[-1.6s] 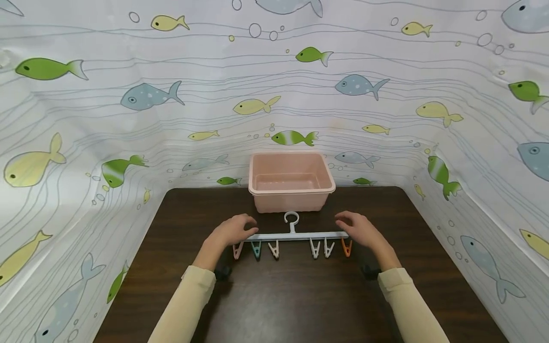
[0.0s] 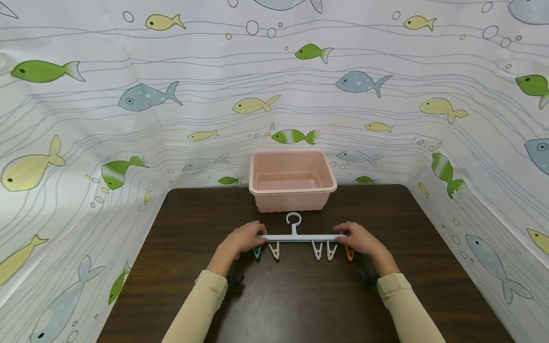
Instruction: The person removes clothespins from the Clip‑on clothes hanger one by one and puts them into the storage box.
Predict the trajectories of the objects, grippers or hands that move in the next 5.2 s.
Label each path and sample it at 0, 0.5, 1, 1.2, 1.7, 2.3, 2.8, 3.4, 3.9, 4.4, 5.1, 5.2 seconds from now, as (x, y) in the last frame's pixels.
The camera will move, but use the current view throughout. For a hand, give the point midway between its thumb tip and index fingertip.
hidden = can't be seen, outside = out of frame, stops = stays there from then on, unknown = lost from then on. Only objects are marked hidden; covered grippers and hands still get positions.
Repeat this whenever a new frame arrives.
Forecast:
white clip-on clothes hanger: (294, 237) (294, 238) (293, 236) (293, 236) (291, 236) (286, 235) (283, 232) (283, 228) (281, 225) (277, 221) stops
orange clothespin: (350, 253) (350, 254) (349, 252) (350, 250) hidden hidden hidden (339, 232) (342, 226) (339, 219) (347, 208) (347, 207)
white clothespin: (331, 252) (331, 253) (332, 250) (332, 247) (330, 244) (323, 238) (322, 235) (322, 231) (320, 224) (317, 218) stops
white clothespin: (317, 252) (317, 252) (317, 250) (317, 248) (315, 247) (308, 243) (307, 239) (307, 235) (306, 229) (302, 224) stops
left hand: (262, 242) (260, 243) (260, 242) (262, 240) (271, 244) (279, 241) (280, 240) (281, 236) (278, 232) (273, 229) stops
right hand: (331, 238) (331, 241) (331, 238) (331, 236) (331, 234) (326, 232) (325, 230) (326, 214) (331, 207) (331, 206) (334, 211) (334, 211)

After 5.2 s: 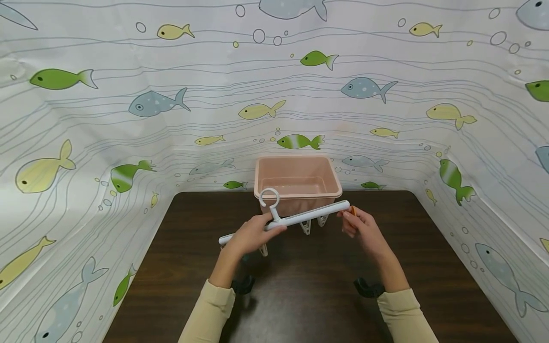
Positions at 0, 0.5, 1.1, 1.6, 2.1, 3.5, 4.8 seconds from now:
left hand: (276, 230) (275, 231) (276, 231) (274, 232) (273, 234) (274, 239) (277, 243)

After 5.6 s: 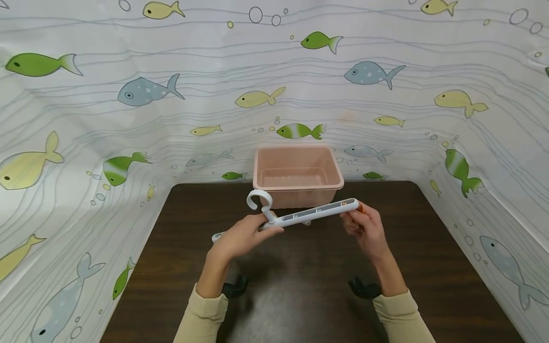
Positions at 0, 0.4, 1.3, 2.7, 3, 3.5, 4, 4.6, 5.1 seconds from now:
white clip-on clothes hanger: (274, 222) (276, 225) (278, 228) (265, 219) (260, 217) (259, 217) (260, 214) stops
orange clothespin: (360, 209) (364, 213) (359, 213) (340, 203) (342, 190) (326, 172) (318, 168) (317, 168) (294, 181)
white clothespin: hidden (326, 216) (327, 215) (317, 207) (309, 202) (305, 202) hidden hidden hidden
white clothespin: (307, 223) (309, 224) (311, 225) (299, 217) (293, 214) stops
left hand: (275, 234) (266, 238) (268, 242) (264, 232) (260, 228) stops
right hand: (345, 215) (345, 211) (351, 207) (337, 209) (339, 196) (323, 175) (315, 169) (307, 166) (308, 166)

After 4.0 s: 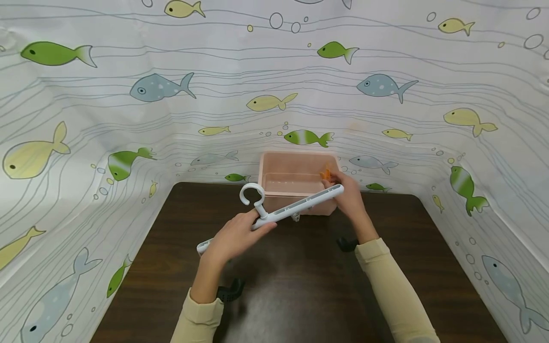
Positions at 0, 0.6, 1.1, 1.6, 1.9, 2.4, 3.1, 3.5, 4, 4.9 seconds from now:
orange clothespin: (327, 176) (326, 176) (303, 188) stops
white clothespin: hidden hidden hidden hidden (315, 203) (316, 199) (321, 205) (325, 205) stops
white clothespin: (296, 217) (296, 218) (298, 219) (300, 214) (301, 214) (299, 210) (300, 210) (304, 214) (309, 211) (309, 212)
right hand: (322, 176) (314, 173) (315, 173) (309, 176) (304, 180) (312, 188) (309, 203) (312, 206) (318, 203) (316, 204)

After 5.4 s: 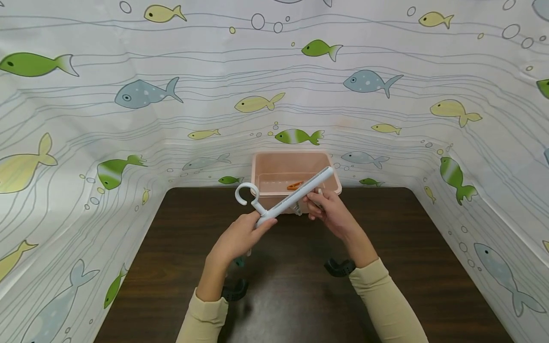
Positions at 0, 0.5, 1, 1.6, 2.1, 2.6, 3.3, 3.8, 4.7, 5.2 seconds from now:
white clip-on clothes hanger: (267, 215) (266, 216) (266, 220) (273, 223) (272, 224) (270, 220) (268, 224) (263, 226) (257, 219) (255, 218)
white clothespin: (317, 202) (321, 198) (322, 208) (322, 214) (321, 212) (326, 208) (326, 223) (315, 231) (324, 212) (319, 186)
white clothespin: (297, 209) (296, 211) (295, 215) (303, 221) (300, 222) (298, 218) (301, 224) (295, 230) (287, 224) (285, 223)
left hand: (265, 228) (263, 229) (264, 231) (270, 238) (269, 238) (265, 235) (264, 239) (265, 239) (259, 230) (257, 227)
right hand: (302, 199) (303, 201) (303, 206) (311, 209) (310, 208) (311, 206) (312, 221) (307, 231) (318, 203) (327, 188)

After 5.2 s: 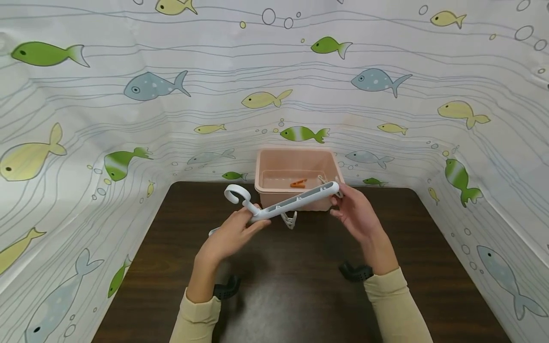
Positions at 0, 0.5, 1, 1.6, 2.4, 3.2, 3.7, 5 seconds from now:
white clothespin: (325, 184) (330, 165) (329, 158) (323, 149) (310, 165) hidden hidden hidden
white clothespin: (290, 220) (287, 219) (288, 219) (288, 220) (290, 220) (295, 217) (296, 212) (303, 213)
right hand: (333, 187) (331, 169) (328, 157) (321, 149) (309, 159) (304, 172) (292, 192) (296, 211)

